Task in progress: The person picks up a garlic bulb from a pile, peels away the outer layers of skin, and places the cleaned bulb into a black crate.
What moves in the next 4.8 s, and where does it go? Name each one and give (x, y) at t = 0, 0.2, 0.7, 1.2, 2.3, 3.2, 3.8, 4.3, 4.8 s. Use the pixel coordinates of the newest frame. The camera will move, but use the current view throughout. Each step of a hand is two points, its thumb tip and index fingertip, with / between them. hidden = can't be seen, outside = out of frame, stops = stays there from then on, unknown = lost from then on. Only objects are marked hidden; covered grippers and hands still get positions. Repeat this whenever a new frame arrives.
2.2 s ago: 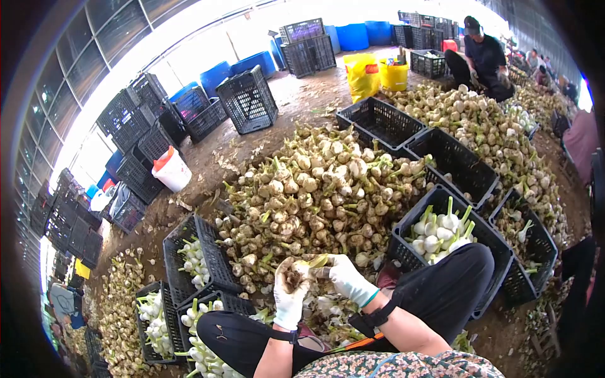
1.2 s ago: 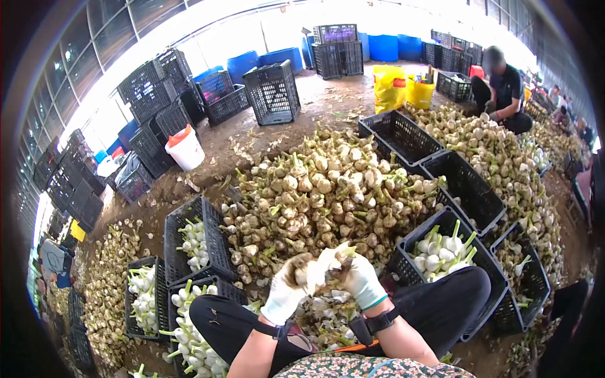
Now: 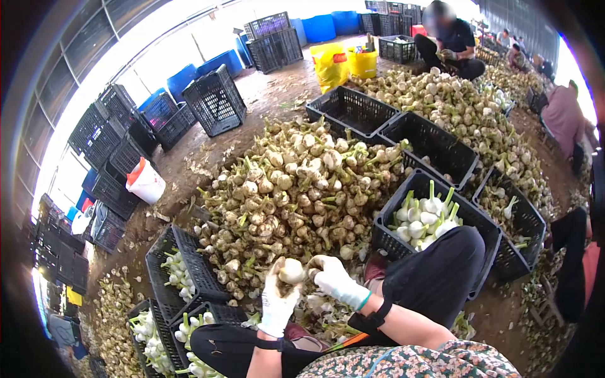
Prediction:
garlic bulb: (291, 271) (288, 274) (282, 275) (292, 282) (287, 281) (277, 276) (277, 282) (167, 248) hidden
left hand: (298, 286)/(283, 262) (283, 274)/(285, 271) (284, 277)/(277, 271) (293, 285)/(290, 280) (261, 280)/(274, 270) (258, 275)/(265, 270) (260, 277)/(266, 273) (199, 257)/(207, 254) (306, 274)/(283, 255)
right hand: (311, 274)/(309, 268) (311, 273)/(310, 267) (300, 278)/(300, 271) (310, 280)/(309, 271) (296, 278)/(294, 275) (288, 273)/(287, 264) (306, 261)/(304, 262) (349, 254)/(347, 246) (294, 257)/(295, 254)

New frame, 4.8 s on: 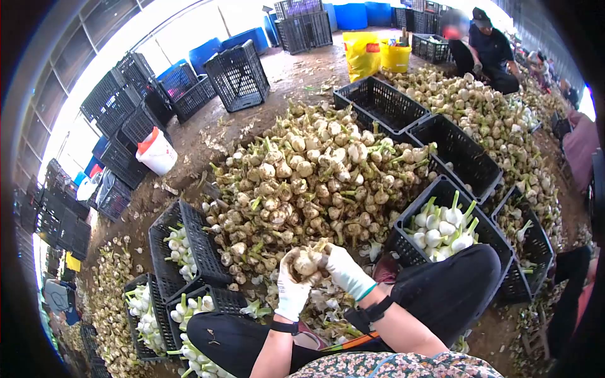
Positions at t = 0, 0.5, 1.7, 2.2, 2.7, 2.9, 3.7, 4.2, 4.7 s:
garlic bulb: (305, 264) (299, 273) (298, 274) (288, 288) (291, 290) (295, 292) (292, 284) (289, 276) (277, 281)
left hand: (320, 273)/(297, 250) (313, 283)/(290, 262) (304, 278)/(285, 265) (296, 299)/(284, 269) (301, 297)/(282, 270) (307, 306)/(292, 275) (269, 281)/(281, 274) (282, 272)/(280, 263) (245, 279)/(258, 264)
right hand: (310, 255)/(310, 250) (316, 269)/(309, 261) (321, 268)/(318, 260) (333, 248)/(329, 242) (309, 288)/(304, 280) (311, 283)/(310, 275) (332, 262)/(333, 254) (310, 277)/(305, 269) (331, 268)/(326, 263)

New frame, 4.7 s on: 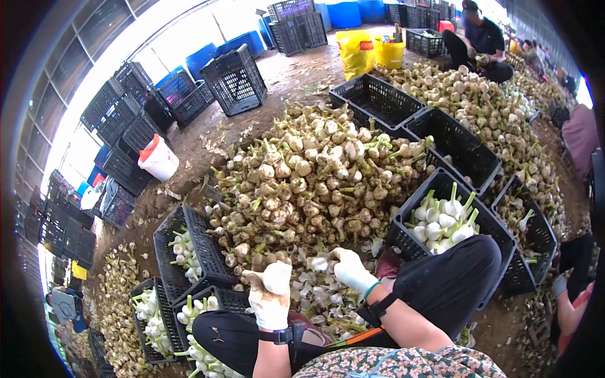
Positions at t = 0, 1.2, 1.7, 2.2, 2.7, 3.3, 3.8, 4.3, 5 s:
garlic bulb: hidden hidden (319, 232) (301, 257) (301, 261) (304, 262) (305, 263) (299, 264) (292, 281)
left hand: (246, 275)/(258, 261) (326, 225)/(334, 215) (321, 238)/(309, 220) (311, 269)/(294, 249) (307, 268)/(292, 251) (314, 273)/(305, 264) (296, 266)/(292, 254) (295, 262)/(297, 250) (303, 286)/(289, 259)
right hand: (331, 264)/(326, 259) (366, 221)/(365, 208) (332, 227)/(322, 224) (307, 258)/(304, 249) (315, 257)/(311, 248) (320, 260)/(320, 254) (323, 260)/(324, 247) (314, 261)/(312, 261) (330, 262)/(326, 243)

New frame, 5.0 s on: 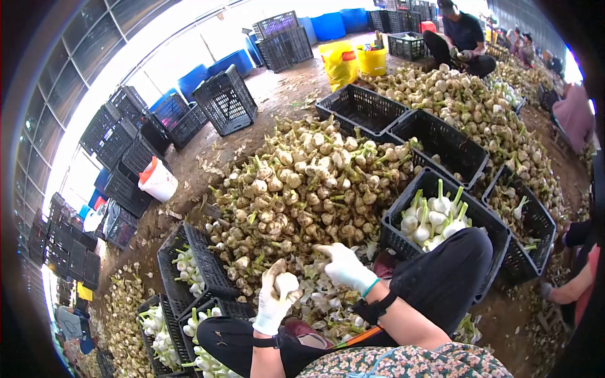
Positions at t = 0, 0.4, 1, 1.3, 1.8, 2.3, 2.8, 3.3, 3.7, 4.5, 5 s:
garlic bulb: (285, 283) (291, 287) (288, 267) (278, 268) (286, 269) (287, 266) (286, 267) (190, 257) hidden hidden hidden
garlic bulb: hidden hidden hidden hidden hidden hidden hidden hidden (313, 234) (296, 261) (294, 262)
left hand: (296, 288)/(281, 263) (306, 298)/(293, 264) (275, 264)/(286, 259) (259, 265)/(270, 258) (277, 267)/(277, 260) (279, 265)/(278, 257) (268, 266)/(276, 257) (183, 267)/(192, 253) (292, 253)/(279, 239) (308, 272)/(285, 251) (298, 264)/(287, 250)
right hand: (321, 264)/(316, 247) (308, 282)/(302, 276) (302, 283)/(298, 275) (314, 258)/(310, 259) (302, 270)/(301, 264) (300, 264)/(303, 260) (296, 265)/(298, 260) (347, 237)/(344, 228) (321, 225)/(313, 223) (304, 258)/(299, 253) (308, 259)/(305, 253)

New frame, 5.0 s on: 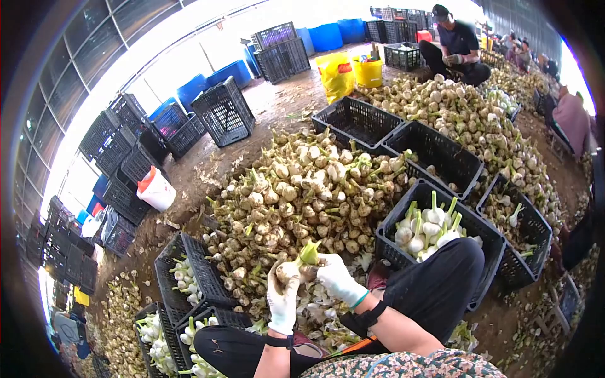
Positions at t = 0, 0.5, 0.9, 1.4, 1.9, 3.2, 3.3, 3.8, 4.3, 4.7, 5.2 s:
garlic bulb: (288, 273) (284, 280) (282, 294) (287, 297) (279, 290) (285, 289) (277, 286) (279, 277) (313, 243) hidden hidden
left hand: (292, 275)/(282, 261) (292, 285)/(282, 267) (297, 303)/(271, 272) (303, 305)/(282, 273) (278, 288)/(275, 285) (268, 283)/(272, 275) (259, 282)/(268, 274) (258, 272)/(271, 267) (303, 240)/(306, 234) (273, 222)/(259, 216) (282, 226)/(269, 219)
right hand: (302, 271)/(299, 264) (315, 257)/(311, 255) (302, 283)/(297, 266) (295, 295)/(300, 291) (300, 287)/(301, 279) (302, 288)/(303, 287) (304, 288)/(307, 286) (296, 276)/(293, 265) (329, 297)/(324, 294) (319, 281)/(317, 264) (291, 236)/(289, 221)

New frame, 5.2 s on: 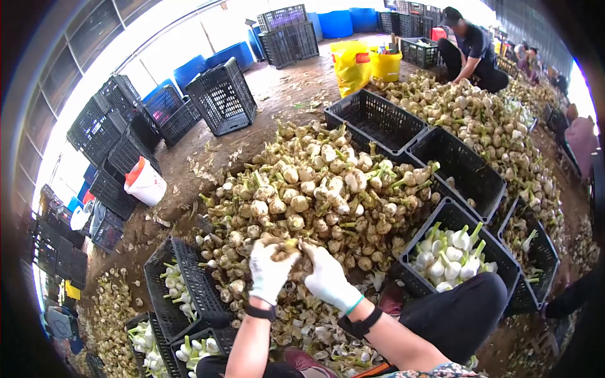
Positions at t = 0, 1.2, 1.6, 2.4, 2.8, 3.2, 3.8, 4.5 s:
garlic bulb: (277, 251) (326, 316) (310, 337) (282, 351) (307, 333) (308, 334) (300, 328) (301, 318)
left hand: (296, 255)/(280, 244) (342, 334)/(328, 298) (337, 341)/(298, 329) (299, 357)/(273, 333) (299, 344)/(294, 331) (293, 334)/(290, 331) (275, 330)/(277, 325) (304, 333)/(292, 310)
right hand: (308, 269)/(305, 250) (363, 312)/(349, 291) (327, 325)/(323, 317) (316, 322)/(322, 293) (314, 335)/(304, 315) (315, 339)/(308, 318) (307, 339)/(305, 314) (317, 320)/(306, 314)

